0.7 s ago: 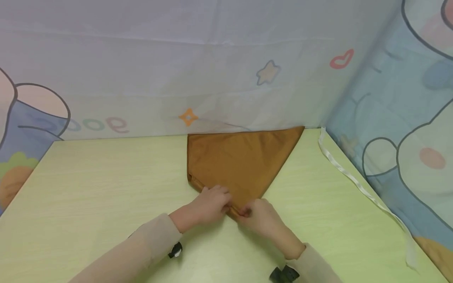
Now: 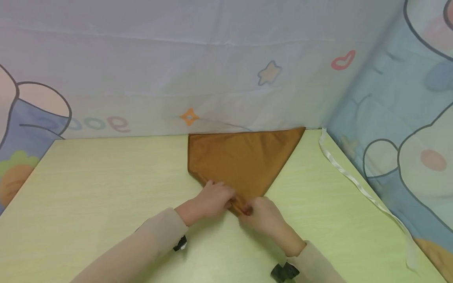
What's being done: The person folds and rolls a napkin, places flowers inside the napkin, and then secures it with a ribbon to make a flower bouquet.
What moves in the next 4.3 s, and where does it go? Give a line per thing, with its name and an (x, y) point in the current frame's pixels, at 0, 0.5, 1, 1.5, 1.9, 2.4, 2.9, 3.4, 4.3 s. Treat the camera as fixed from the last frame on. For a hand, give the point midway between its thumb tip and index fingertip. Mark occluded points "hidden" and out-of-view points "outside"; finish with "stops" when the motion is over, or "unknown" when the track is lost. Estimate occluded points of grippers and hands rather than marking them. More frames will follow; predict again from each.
left hand: (230, 199) (229, 199) (231, 196) (233, 194) (232, 194) (234, 189) (236, 188) (235, 187) (232, 197)
right hand: (240, 213) (245, 211) (244, 205) (243, 205) (245, 204) (246, 199) (247, 199) (249, 197) (247, 205)

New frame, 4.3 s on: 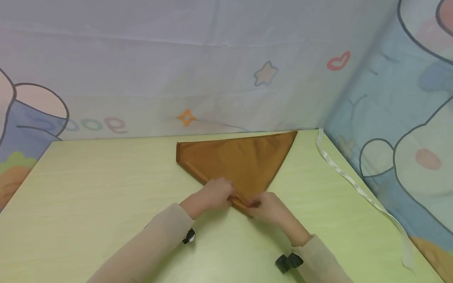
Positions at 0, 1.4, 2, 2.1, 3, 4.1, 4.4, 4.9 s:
brown cloth napkin: (238, 164) (228, 177) (229, 176) (229, 176) (229, 175) (230, 173) stops
left hand: (230, 197) (222, 213) (224, 211) (224, 210) (223, 212) (226, 208) (226, 206) (228, 203)
right hand: (244, 205) (239, 224) (238, 224) (239, 224) (240, 221) (244, 216) stops

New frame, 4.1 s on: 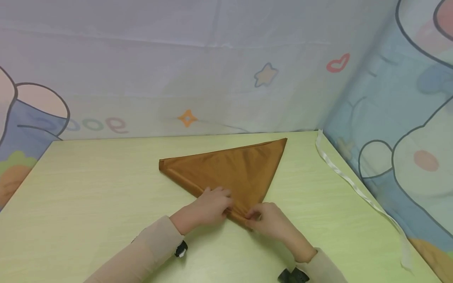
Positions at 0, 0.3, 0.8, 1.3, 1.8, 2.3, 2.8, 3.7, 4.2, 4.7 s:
brown cloth napkin: (230, 174) (230, 173) (231, 172) (232, 172) (232, 171) (233, 170) (230, 170) (222, 183) stops
left hand: (226, 208) (226, 206) (228, 203) (230, 202) (232, 200) (232, 198) (216, 193) (211, 210) (213, 207) (215, 202)
right hand: (243, 216) (244, 214) (244, 216) (246, 213) (246, 212) (247, 208) (246, 207) (248, 216) stops

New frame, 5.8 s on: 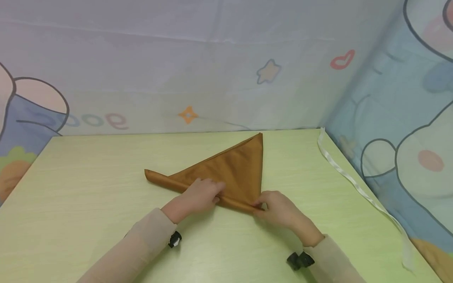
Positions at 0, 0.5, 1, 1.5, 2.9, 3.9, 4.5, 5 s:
brown cloth napkin: (228, 175) (228, 174) (229, 173) (230, 172) (222, 187) (223, 186) stops
left hand: (219, 195) (220, 196) (221, 191) (222, 190) (214, 209) (212, 205) (213, 203) (213, 198)

